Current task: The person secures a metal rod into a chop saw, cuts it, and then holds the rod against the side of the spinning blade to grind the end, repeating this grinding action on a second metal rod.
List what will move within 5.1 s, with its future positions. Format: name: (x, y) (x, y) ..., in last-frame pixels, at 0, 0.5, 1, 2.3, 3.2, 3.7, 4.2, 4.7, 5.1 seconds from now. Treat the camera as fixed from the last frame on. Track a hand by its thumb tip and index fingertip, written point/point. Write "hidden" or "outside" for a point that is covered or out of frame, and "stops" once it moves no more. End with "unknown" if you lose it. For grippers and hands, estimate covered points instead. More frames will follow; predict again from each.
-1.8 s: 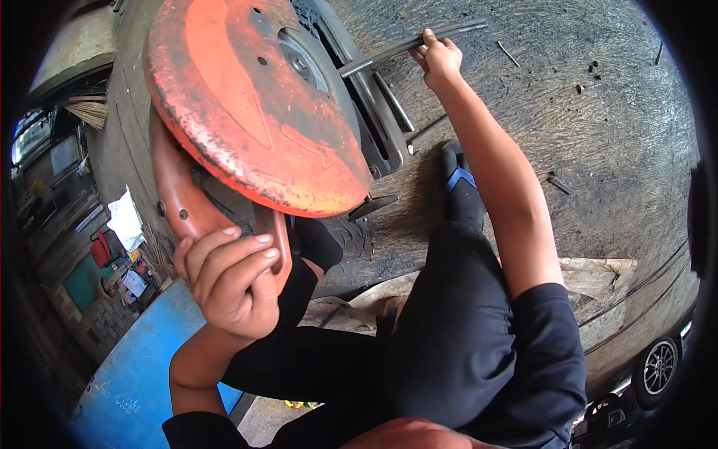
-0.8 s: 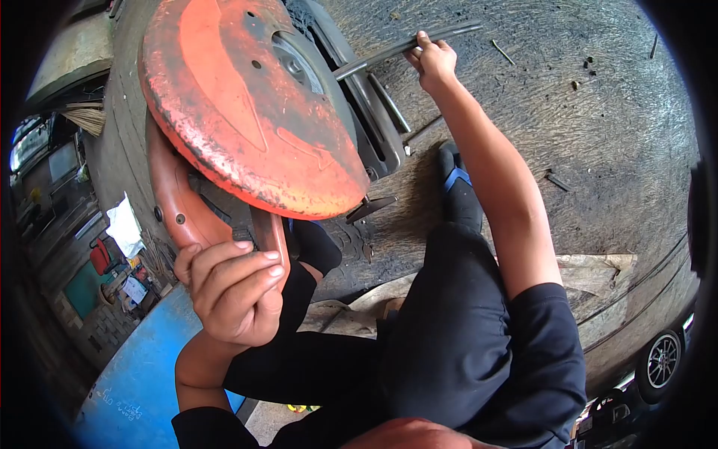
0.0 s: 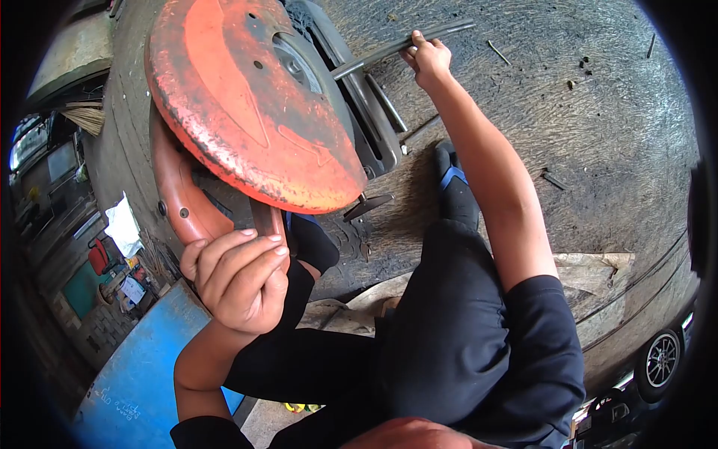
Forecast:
red chop saw: (257, 107) (257, 107) (255, 111) (239, 141) (240, 139) (231, 141) (277, 168) stops
thin metal rod: (403, 45) (403, 45) (437, 68) (452, 101) stops
saw vise crank handle: (367, 207) (367, 207) (367, 207) (359, 221) (360, 211) (362, 206) (354, 233) (363, 217) (363, 217)
left hand: (270, 259)/(279, 252) (270, 259)/(277, 251) (277, 256)/(280, 249) (252, 265)/(256, 264) (254, 265)/(257, 259) (253, 268)/(256, 262) (259, 263)/(262, 253) stops
right hand: (413, 31)/(415, 35) (413, 31)/(413, 35) (453, 53)/(448, 58) (379, 199)/(370, 198) (376, 196)/(374, 195) (369, 199)/(370, 195) (363, 216)/(374, 204) (359, 200)/(362, 189) (370, 191)/(369, 187)

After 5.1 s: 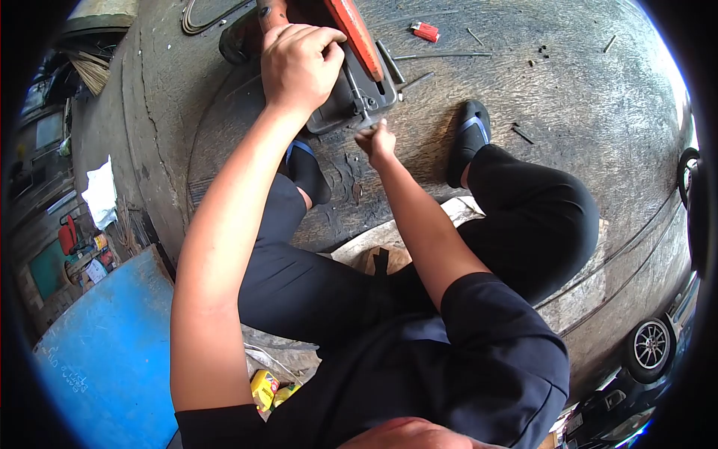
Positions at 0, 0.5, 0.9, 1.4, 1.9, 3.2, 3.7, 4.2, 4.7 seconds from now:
red chop saw: (334, 36) (332, 34) (331, 33) (329, 32) (329, 28) (306, 35) stops
right hand: (372, 119)/(371, 119) (379, 123)/(370, 121) (365, 122)/(367, 121) (365, 118)/(370, 114) (376, 119)/(368, 118) (385, 110)/(377, 114) (382, 117)/(383, 126) (385, 116)/(380, 120) (387, 114)/(386, 125)

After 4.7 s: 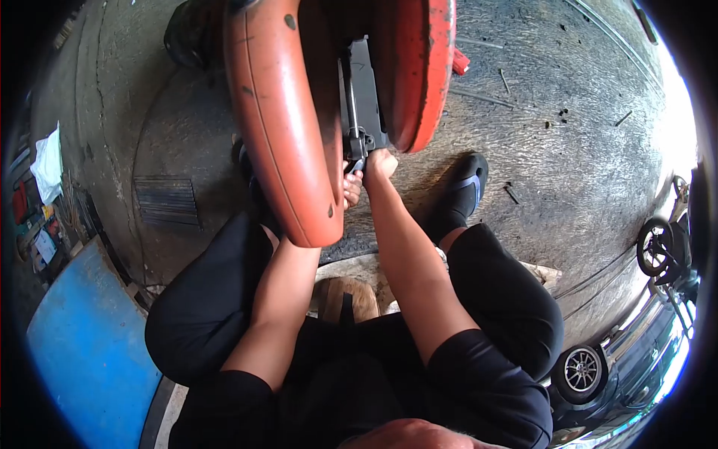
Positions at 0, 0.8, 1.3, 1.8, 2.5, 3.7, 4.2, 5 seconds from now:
red chop saw: (337, 84) (337, 84) (337, 84) (337, 84) (337, 84) outside (304, 8) (309, 76)
saw vise crank handle: (355, 167) (361, 157) (372, 159) (375, 157) (362, 154) (354, 173) stops
left hand: (350, 163)/(352, 173) (359, 145)/(367, 150) (363, 147)/(378, 140) (367, 145)/(383, 138) (346, 150)/(361, 156) unknown
right hand: (379, 145)/(374, 156) (332, 167)/(356, 156) (340, 167)/(348, 161) (342, 172)/(347, 155) (384, 155)/(388, 155) unknown

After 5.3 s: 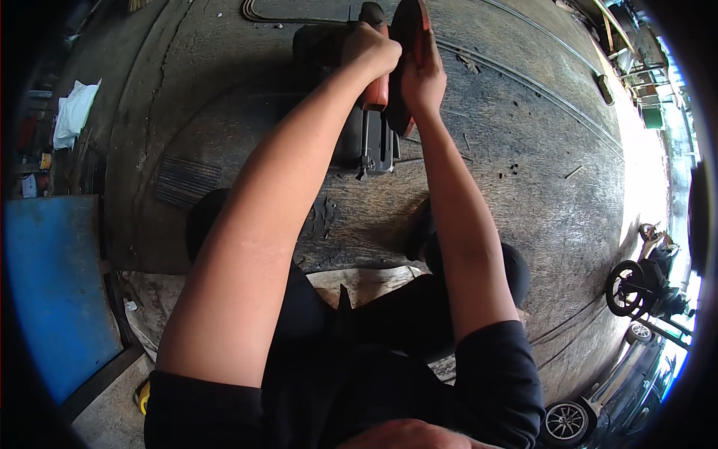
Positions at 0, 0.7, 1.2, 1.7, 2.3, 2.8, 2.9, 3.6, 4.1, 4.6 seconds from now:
left hand: (387, 51)/(371, 41) (385, 66)/(365, 48) (385, 70)/(366, 52) (385, 73)/(365, 54) (386, 78)/(364, 56) (386, 82)/(362, 55) unknown
right hand: (410, 55)/(430, 33) (408, 67)/(427, 45) (410, 71)/(427, 47) (409, 75)/(427, 50) (408, 80)/(423, 54) (407, 84)/(422, 59) stops

